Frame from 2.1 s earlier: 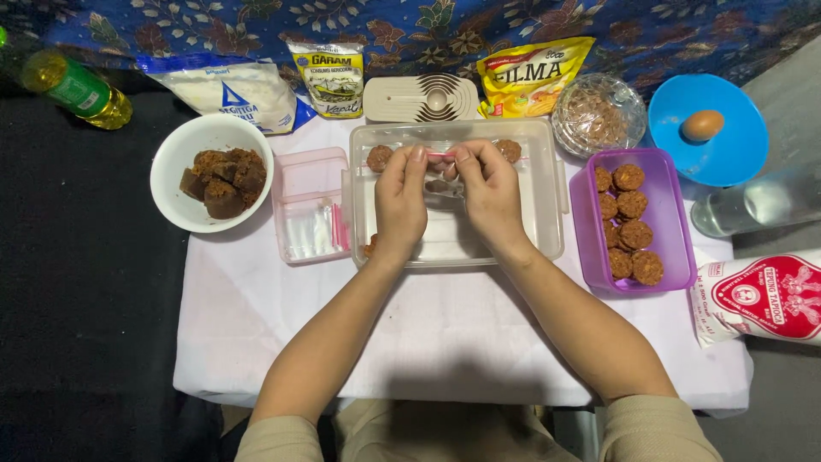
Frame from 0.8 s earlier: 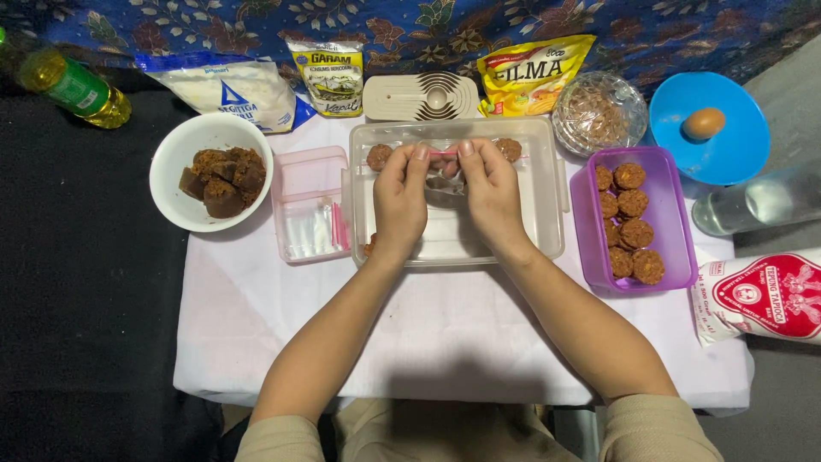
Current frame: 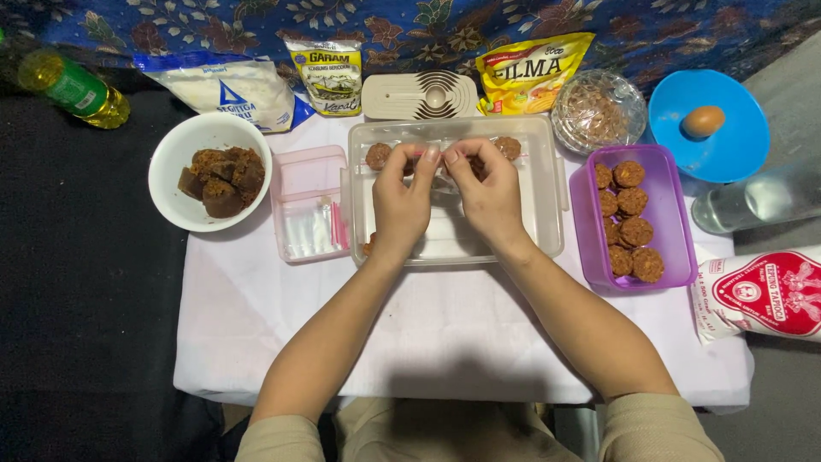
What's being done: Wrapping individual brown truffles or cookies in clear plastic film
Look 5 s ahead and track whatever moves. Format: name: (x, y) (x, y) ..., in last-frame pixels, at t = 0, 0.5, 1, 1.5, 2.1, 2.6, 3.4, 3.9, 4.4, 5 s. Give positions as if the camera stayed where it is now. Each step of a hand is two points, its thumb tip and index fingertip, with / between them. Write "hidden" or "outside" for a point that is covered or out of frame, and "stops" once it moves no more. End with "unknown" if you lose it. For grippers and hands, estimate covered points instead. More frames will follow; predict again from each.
right hand: (450, 151)/(447, 152) (464, 142)/(449, 153) (455, 147)/(448, 150) (466, 142)/(448, 151) (452, 150)/(449, 149) (463, 147)/(448, 153) stops

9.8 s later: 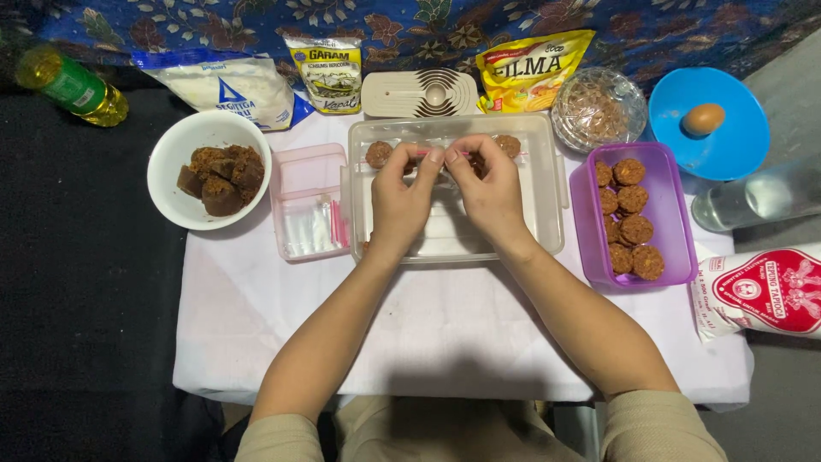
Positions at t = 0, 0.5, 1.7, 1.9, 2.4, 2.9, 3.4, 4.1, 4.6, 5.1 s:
brown cookie in clear plastic wrapper: (444, 172) (442, 168) (443, 156) (434, 150) (436, 152) (437, 157) (443, 164) (437, 164) (443, 152) (445, 146)
left hand: (438, 152)/(438, 157) (422, 145)/(438, 152) (444, 168)/(412, 96) (440, 164)/(416, 112) (445, 167)/(422, 129) (426, 150)/(418, 134) (432, 152)/(433, 146) (425, 148)/(425, 147) (432, 162)/(425, 142) (437, 163)/(425, 136)
right hand: (450, 150)/(449, 150) (461, 144)/(450, 148) (477, 124)/(452, 134) (449, 154)/(444, 138) (452, 152)/(452, 135) (446, 160)/(448, 136) (457, 149)/(456, 141) (445, 172)/(448, 150) (454, 156)/(456, 132) (451, 164)/(456, 121)

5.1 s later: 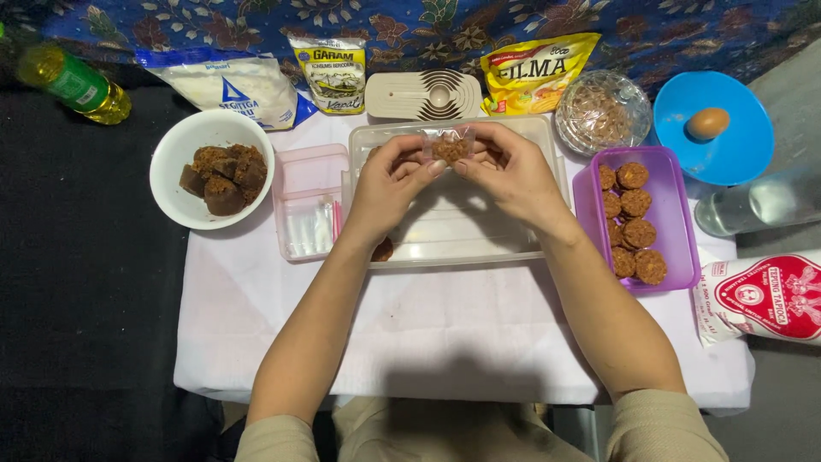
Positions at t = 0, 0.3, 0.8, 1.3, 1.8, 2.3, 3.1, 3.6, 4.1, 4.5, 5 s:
brown cookie in clear plastic wrapper: (449, 148) (447, 148) (445, 149) (439, 151) (447, 155) stops
left hand: (440, 164)/(429, 137) (437, 161)/(426, 134) (436, 165)/(425, 137) (438, 160)/(430, 148) (440, 162)/(435, 155) (441, 162)/(433, 149) (418, 144)/(421, 148) (420, 146)/(425, 150) (435, 158)/(431, 146) (440, 169)/(433, 151) (442, 170)/(436, 153)
right hand: (455, 166)/(460, 122) (455, 166)/(459, 129) (456, 167)/(463, 141) (464, 155)/(462, 136) (475, 135)/(466, 137) (460, 160)/(461, 136) (454, 171)/(457, 158) (454, 164)/(460, 150) (454, 162)/(455, 149) (462, 155)/(463, 143) (462, 160)/(466, 150)

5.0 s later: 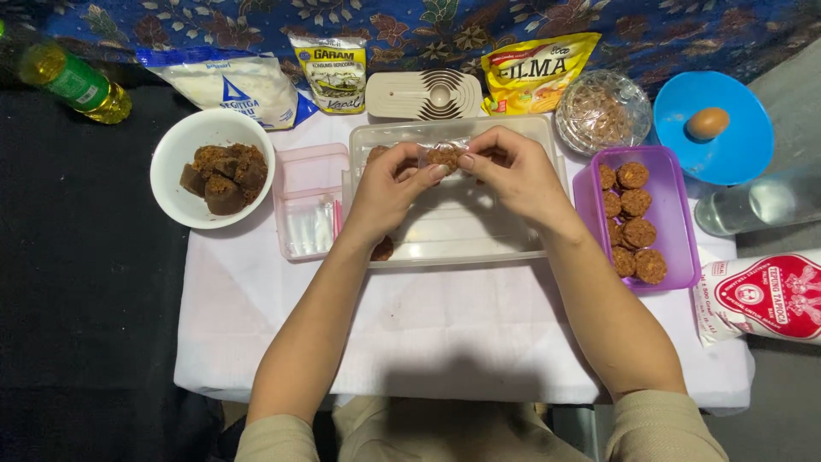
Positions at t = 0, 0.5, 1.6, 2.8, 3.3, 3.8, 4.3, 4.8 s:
right hand: (463, 160)/(466, 149) (462, 160)/(466, 151) (462, 173)/(461, 159) (456, 171)/(459, 155) (465, 150)/(462, 144) (455, 175)/(458, 154) (464, 165)/(464, 150) (465, 158)/(466, 151)

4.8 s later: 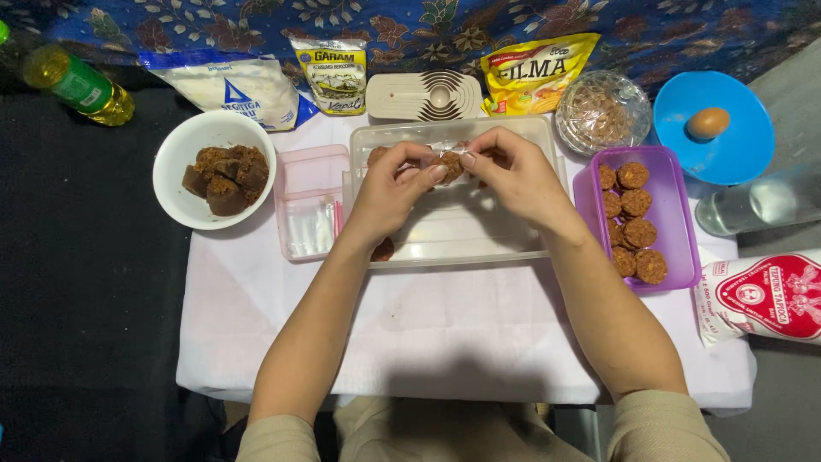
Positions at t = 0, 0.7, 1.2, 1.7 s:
left hand: (442, 170)/(437, 153) (440, 166)/(435, 152) (440, 168)/(436, 154) (426, 151)/(430, 155)
right hand: (465, 158)/(466, 151) (468, 152)/(465, 150) (459, 173)/(461, 162) (459, 174)/(461, 163)

